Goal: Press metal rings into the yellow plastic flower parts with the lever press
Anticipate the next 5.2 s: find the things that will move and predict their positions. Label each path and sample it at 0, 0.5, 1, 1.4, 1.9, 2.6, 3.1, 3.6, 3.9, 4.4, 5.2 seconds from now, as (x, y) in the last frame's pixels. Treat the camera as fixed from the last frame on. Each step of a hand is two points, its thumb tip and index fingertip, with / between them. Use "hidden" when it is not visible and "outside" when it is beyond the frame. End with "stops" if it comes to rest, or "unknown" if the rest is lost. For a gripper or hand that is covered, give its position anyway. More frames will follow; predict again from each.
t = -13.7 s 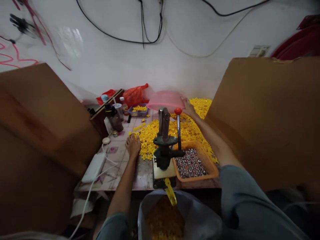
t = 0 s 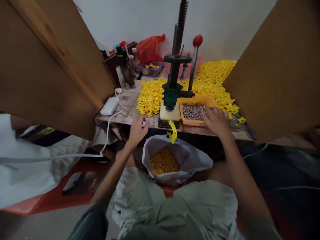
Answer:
press lever with red knob: (194, 65) (194, 65) (194, 65) (194, 65) (194, 65) (209, 88) (194, 67) stops
yellow plastic flower: hidden hidden (160, 110) (165, 114) (165, 113) (168, 114) (168, 114) (168, 114) (168, 114) (168, 114) hidden
yellow plastic flower: hidden hidden hidden hidden hidden hidden hidden hidden hidden (146, 111) (161, 110)
left hand: (148, 123)/(147, 121) (153, 113)/(150, 113) (162, 111)/(162, 108) (165, 117)/(166, 113) (166, 115)/(166, 113) (159, 110)/(157, 106) (162, 114)/(161, 108) (156, 117)/(156, 115) (153, 115)/(151, 111) (150, 107)/(147, 106) (162, 113)/(162, 108)

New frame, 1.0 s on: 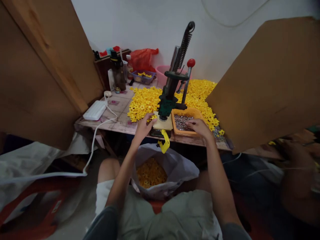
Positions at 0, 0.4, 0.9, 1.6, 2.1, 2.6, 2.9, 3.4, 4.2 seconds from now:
press lever with red knob: (187, 82) (187, 82) (187, 82) (201, 104) (187, 83) stops
yellow plastic flower: (153, 118) (158, 123) (158, 122) (161, 123) (161, 123) (161, 123) (161, 123) (161, 123) hidden
yellow plastic flower: hidden hidden hidden hidden hidden hidden hidden (139, 119) (154, 119)
left hand: (155, 120)/(154, 116) (158, 126)/(158, 122) (159, 124)/(158, 121) (153, 119)/(150, 114) (155, 123)/(154, 116) (148, 125)/(148, 123) (145, 122)/(143, 119) (144, 115)/(140, 114) (155, 121)/(155, 117)
right hand: (185, 123)/(185, 127) (172, 123)/(169, 123) (167, 122)/(163, 119) (212, 85)/(188, 93) (177, 123)/(176, 124) (178, 128)/(177, 129) (179, 128)/(178, 129) (178, 127)/(180, 124) (162, 129)/(166, 129)

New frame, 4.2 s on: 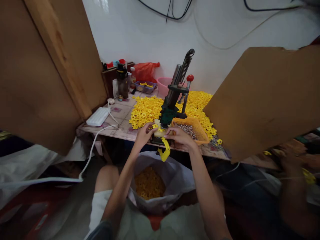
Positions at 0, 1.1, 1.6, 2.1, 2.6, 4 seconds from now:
press lever with red knob: (186, 95) (186, 95) (196, 89) (186, 95) stops
yellow plastic flower: (155, 126) (158, 130) (161, 129) (161, 129) (161, 129) hidden
yellow plastic flower: hidden hidden hidden hidden (137, 125) (160, 131)
left hand: (156, 129)/(155, 124) (159, 132)/(158, 129) (160, 131)/(157, 123) (138, 128)/(136, 125) (141, 125)/(141, 123) (160, 133)/(160, 130)
right hand: (163, 136)/(166, 137) (195, 98)/(192, 92) (204, 84)/(184, 93) (180, 127)/(182, 132) unknown

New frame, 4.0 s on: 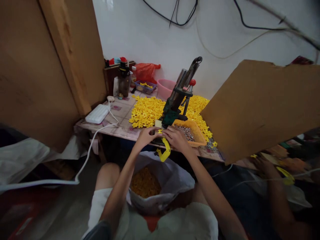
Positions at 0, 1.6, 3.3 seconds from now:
left hand: (161, 134)/(160, 130) (134, 127)/(133, 125) (161, 132)/(160, 125)
right hand: (163, 133)/(161, 134) (175, 133)/(177, 136) (202, 87)/(187, 87)

